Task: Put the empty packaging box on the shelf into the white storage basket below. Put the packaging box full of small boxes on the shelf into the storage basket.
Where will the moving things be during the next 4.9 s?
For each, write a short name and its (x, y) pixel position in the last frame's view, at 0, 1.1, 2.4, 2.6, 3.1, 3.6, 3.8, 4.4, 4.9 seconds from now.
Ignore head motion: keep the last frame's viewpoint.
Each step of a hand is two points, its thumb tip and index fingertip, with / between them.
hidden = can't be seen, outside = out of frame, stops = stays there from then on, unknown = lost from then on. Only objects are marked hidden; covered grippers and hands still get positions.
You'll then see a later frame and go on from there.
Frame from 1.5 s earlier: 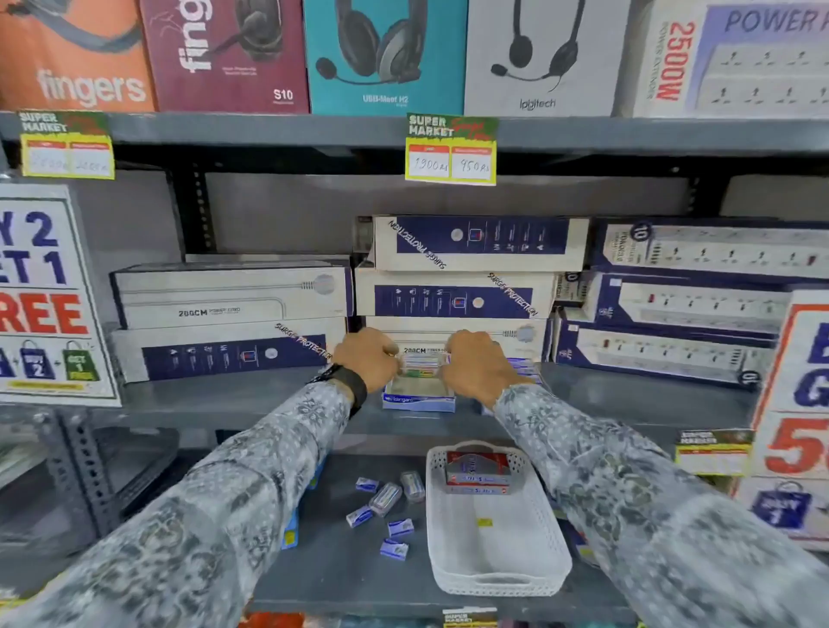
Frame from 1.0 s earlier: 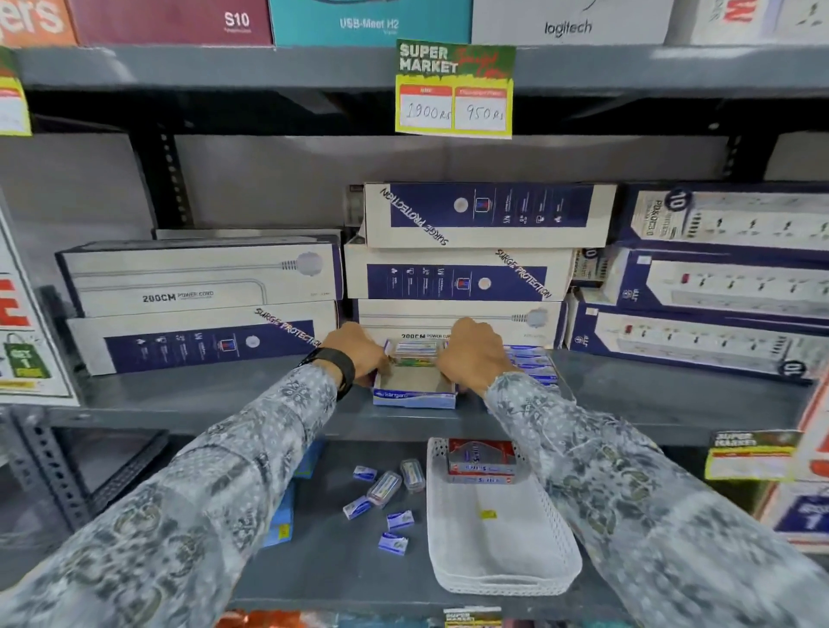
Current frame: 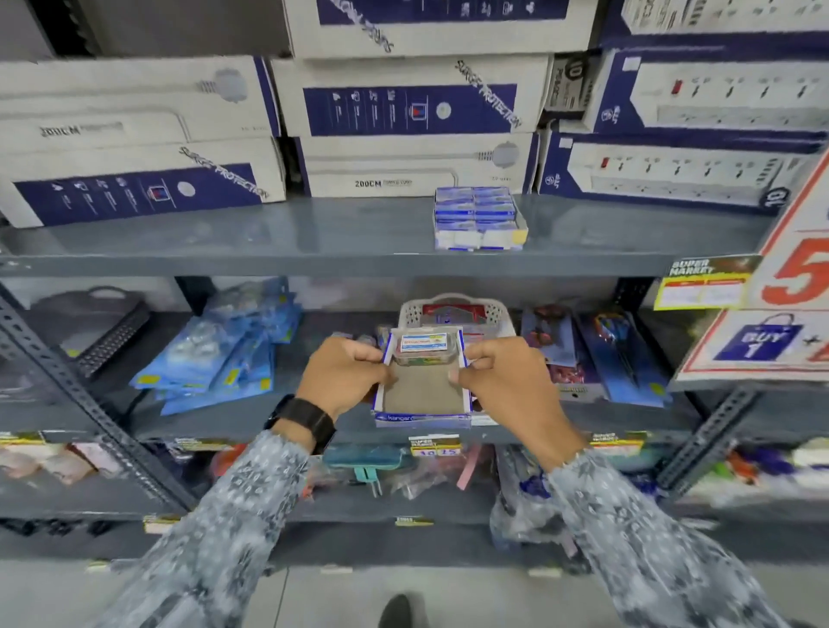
carton full of small blue boxes: (478, 218) (478, 218) (477, 218) (477, 219) (486, 262) (486, 383) (488, 386) (482, 366) (480, 368)
left hand: (397, 382)/(397, 372) (420, 363)/(424, 371) (456, 217)/(440, 218) (448, 223)/(440, 220) (447, 280)/(464, 244) (459, 397)/(454, 385) (455, 387)/(457, 383) (462, 368)/(463, 362) (458, 358)/(457, 359)
right hand: (455, 372)/(460, 360) (463, 381)/(457, 374) (497, 222)/(520, 219) (498, 223)/(516, 218) (529, 269)/(516, 238) (519, 388)/(521, 391) (518, 386)/(515, 388) (511, 364)/(510, 357) (494, 380)/(489, 370)

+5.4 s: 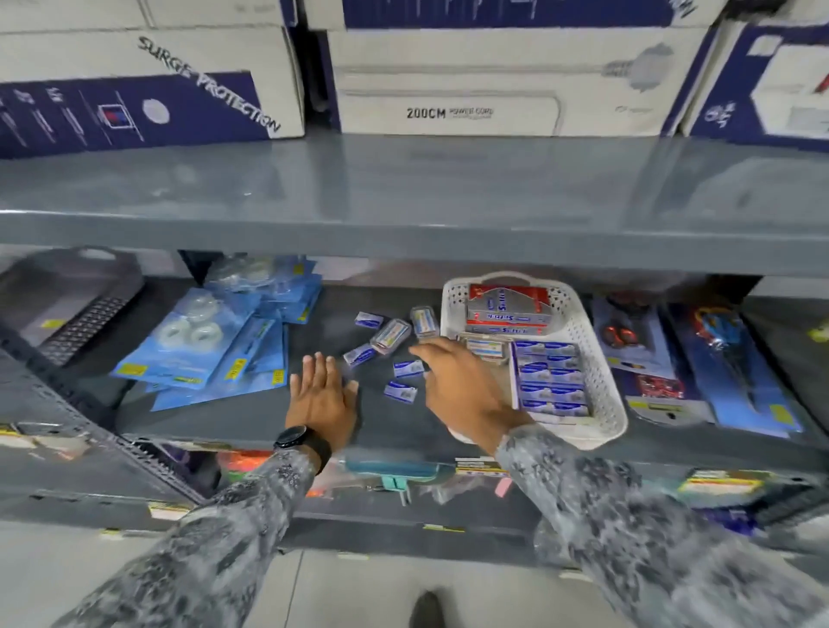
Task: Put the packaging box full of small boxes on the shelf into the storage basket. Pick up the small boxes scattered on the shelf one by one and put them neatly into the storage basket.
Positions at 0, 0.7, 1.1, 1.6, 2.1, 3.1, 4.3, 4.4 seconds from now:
small clear plastic case: (390, 337) (385, 343) (400, 325) (481, 369) (477, 367) (492, 366) stops
right hand: (439, 377)/(413, 348) (408, 347)/(385, 336) (419, 338)/(404, 304) (495, 383)/(494, 359) (482, 386)/(485, 369) (405, 335)/(404, 319) (377, 359)/(360, 342) (373, 357)/(352, 346)

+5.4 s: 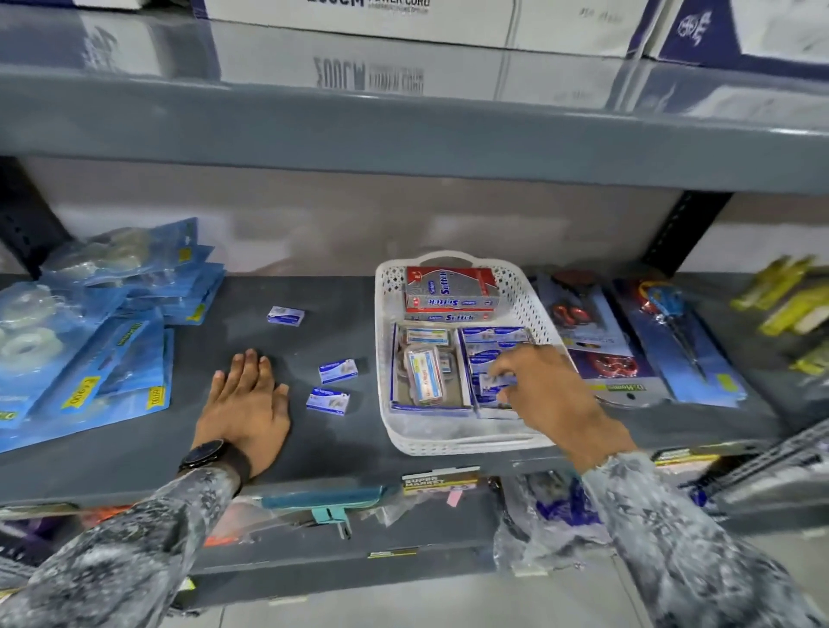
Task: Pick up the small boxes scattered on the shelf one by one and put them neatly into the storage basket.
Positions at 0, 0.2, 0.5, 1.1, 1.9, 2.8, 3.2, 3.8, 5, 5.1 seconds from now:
small blue staple box: (338, 370) (338, 370) (338, 370) (328, 373) (521, 366) stops
small blue staple box: (328, 401) (328, 401) (328, 401) (328, 401) (328, 401) (328, 401) (314, 403) (496, 392) hidden hidden
right hand: (507, 394)/(488, 376) (502, 387)/(488, 375) (486, 359)/(476, 353) (348, 362)/(325, 359) (516, 384)/(522, 354) (341, 367)/(327, 351) (329, 396)/(316, 385) (512, 392)/(487, 380) (295, 319)/(283, 313) (293, 319)/(283, 312)

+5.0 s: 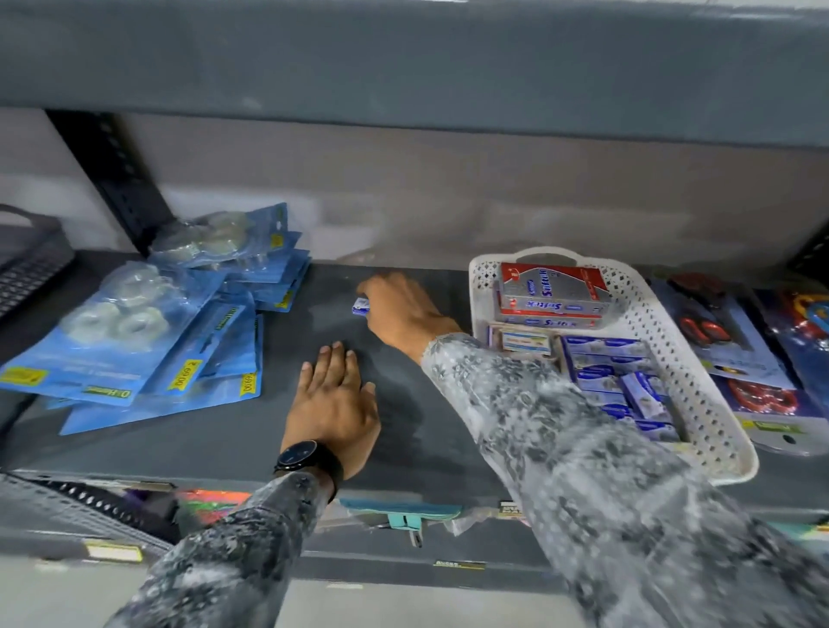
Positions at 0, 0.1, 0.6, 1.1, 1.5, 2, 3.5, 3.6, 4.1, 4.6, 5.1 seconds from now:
carton full of small blue boxes: (619, 388) (619, 388) (619, 388) (619, 388) (619, 388) (619, 388) (633, 391) (634, 391) (629, 372) (641, 360) (641, 360)
small blue staple box: (363, 306) (362, 307) (450, 302) (660, 418) (656, 423) (649, 425) hidden hidden hidden hidden hidden
left hand: (365, 383)/(347, 348) (365, 384)/(346, 349) (403, 373)/(384, 340) (445, 374)/(422, 340) stops
right hand: (385, 315)/(372, 307) (381, 314)/(370, 306) (480, 323)/(465, 307) (718, 422)/(673, 405) (715, 427)/(672, 416) (697, 425)/(665, 419) (668, 452)/(649, 455) (671, 452)/(647, 451) (670, 437)/(641, 432) (581, 389)/(518, 357) (537, 401)/(527, 349)

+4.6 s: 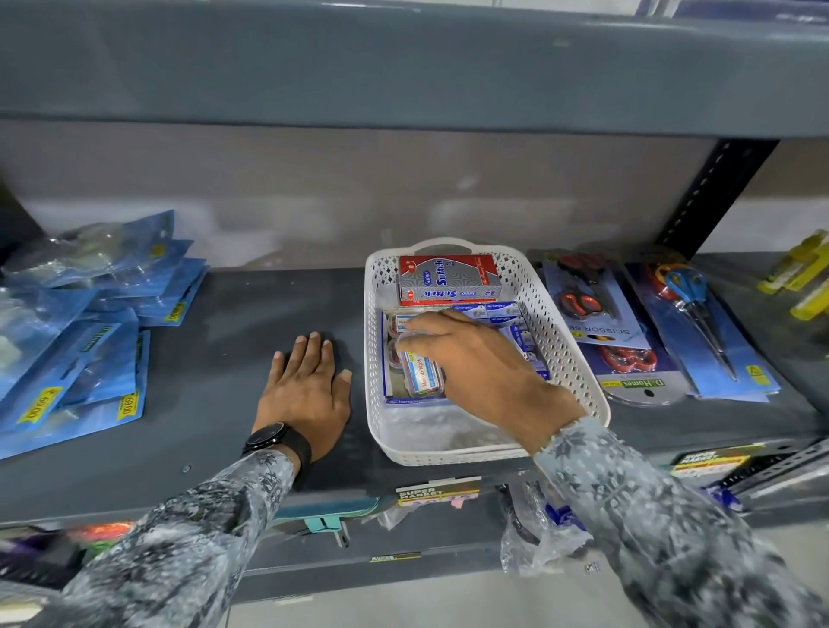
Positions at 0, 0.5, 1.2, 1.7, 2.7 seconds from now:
right hand: (463, 370)/(403, 346) (423, 387)/(414, 338) (463, 373)/(454, 355) (531, 348)/(490, 317) (519, 354)/(533, 350)

